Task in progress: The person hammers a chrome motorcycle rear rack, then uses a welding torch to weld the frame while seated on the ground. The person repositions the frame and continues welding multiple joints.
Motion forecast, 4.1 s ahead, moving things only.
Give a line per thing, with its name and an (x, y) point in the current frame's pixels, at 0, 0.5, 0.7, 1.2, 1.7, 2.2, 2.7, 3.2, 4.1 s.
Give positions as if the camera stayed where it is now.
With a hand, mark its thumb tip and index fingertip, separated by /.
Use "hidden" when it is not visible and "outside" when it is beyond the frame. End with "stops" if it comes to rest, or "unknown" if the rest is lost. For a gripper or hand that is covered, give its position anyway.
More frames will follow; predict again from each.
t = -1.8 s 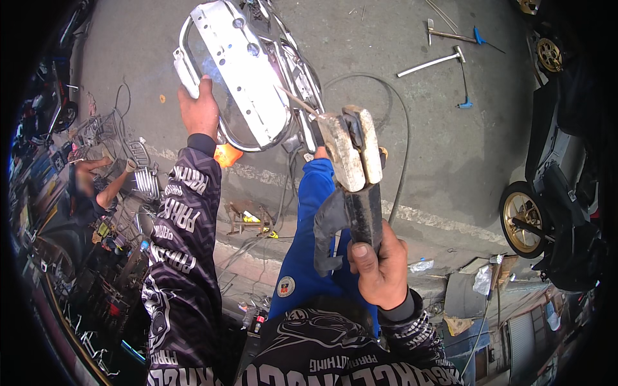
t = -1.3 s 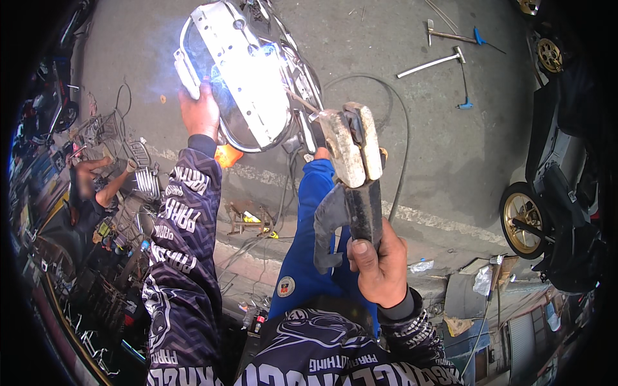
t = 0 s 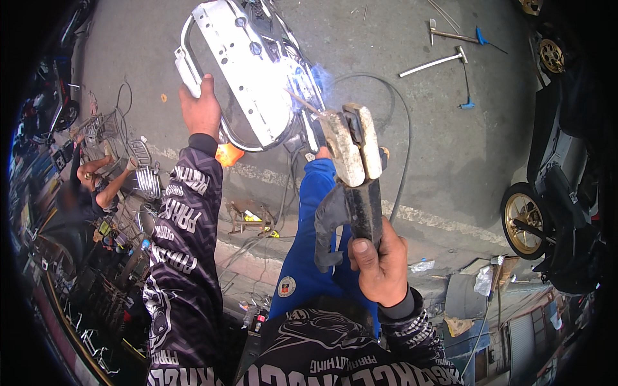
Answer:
chrome motorcycle rear rack: (246, 76) (246, 76) (246, 76) (247, 75) (250, 70) (252, 71) (260, 60) (259, 50) (244, 69)
welding electrode holder with rod: (359, 180) (358, 179) (357, 179) (359, 178) (394, 199) (403, 203) (381, 243) (410, 227) (369, 203)
left hand: (207, 76)/(191, 82) (208, 75)/(192, 81) (208, 75)/(193, 80) (209, 75)/(194, 81) (213, 72)/(194, 79) (216, 74)/(201, 81) (228, 63)/(218, 69) (217, 54)/(219, 60) (199, 77)/(204, 89)
right hand: (350, 239)/(354, 227) (349, 238)/(353, 226) (348, 237)/(352, 226) (349, 239)/(353, 225) (364, 248)/(369, 229) (382, 244)/(374, 239) (370, 278)/(361, 256) (401, 262)/(391, 246) (359, 250)/(347, 240)

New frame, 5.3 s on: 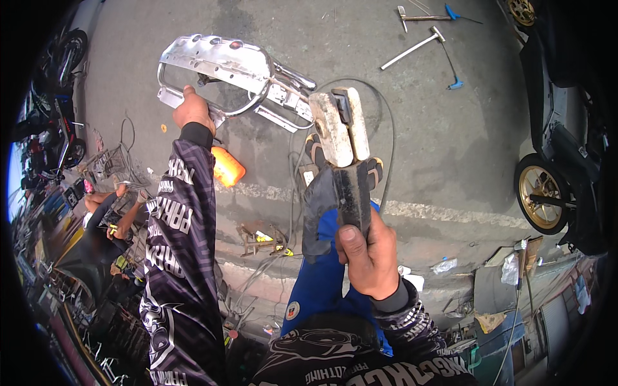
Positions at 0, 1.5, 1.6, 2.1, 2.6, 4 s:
right hand: (336, 230)/(353, 192) (338, 224)/(359, 184) (338, 223)/(360, 184) (337, 222)/(359, 183) (338, 220)/(353, 184) (352, 216)/(344, 207)

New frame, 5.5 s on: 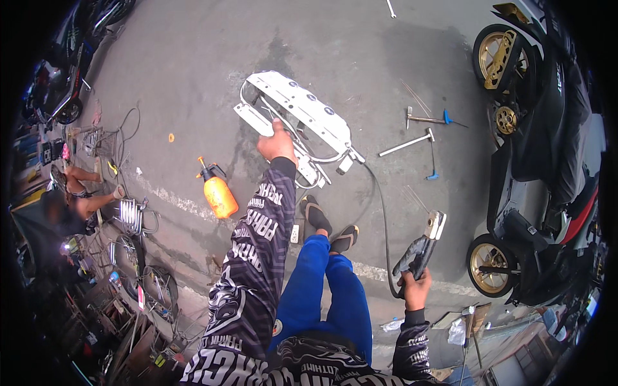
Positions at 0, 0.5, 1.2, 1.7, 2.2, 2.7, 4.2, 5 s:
chrome motorcycle rear rack: (296, 121) (303, 117) (292, 129) (281, 142) (294, 129) (295, 122) (286, 124) (282, 139)
welding electrode holder with rod: (423, 249) (438, 243) (451, 224) (440, 226) (454, 231) (461, 231) (455, 173) (440, 185)
left hand: (275, 119)/(276, 125) (266, 125)/(284, 126) (251, 142)/(271, 140) (270, 150)/(270, 156) (290, 138)/(294, 141) (302, 126)/(309, 131) (275, 130)/(281, 139) (271, 156)/(277, 162)
right hand: (404, 271)/(409, 267) (419, 267)/(424, 261) (437, 250)/(439, 245) (423, 252)/(427, 247) (437, 252)/(444, 245) (443, 252)/(452, 244) (446, 194)/(448, 191) (433, 204)/(438, 205)

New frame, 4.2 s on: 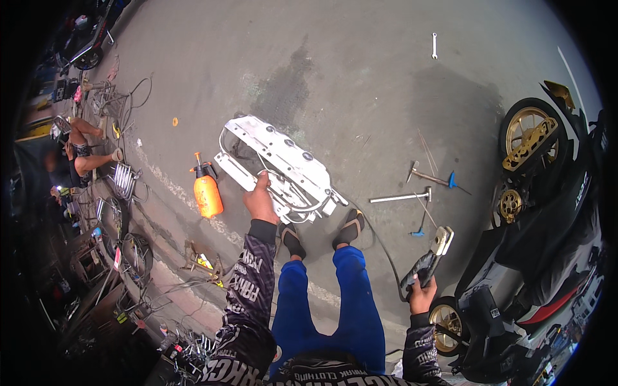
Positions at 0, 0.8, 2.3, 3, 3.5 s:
chrome motorcycle rear rack: (276, 166) (268, 181) (238, 179) (275, 175) (278, 174)
welding electrode holder with rod: (430, 261) (412, 264) hidden (381, 245) (381, 245)
rusty metal chipping hammer: (427, 177) (427, 177) (428, 180) (397, 235) (257, 149)
left hand: (263, 171)/(267, 180) (253, 196)/(258, 203) (193, 195)/(204, 195) (263, 189)/(252, 187) (277, 189)/(271, 189)
right hand: (414, 275)/(418, 271) (399, 277)/(405, 278) (417, 179)/(418, 174) (399, 231)/(396, 239) (302, 168)/(313, 155)

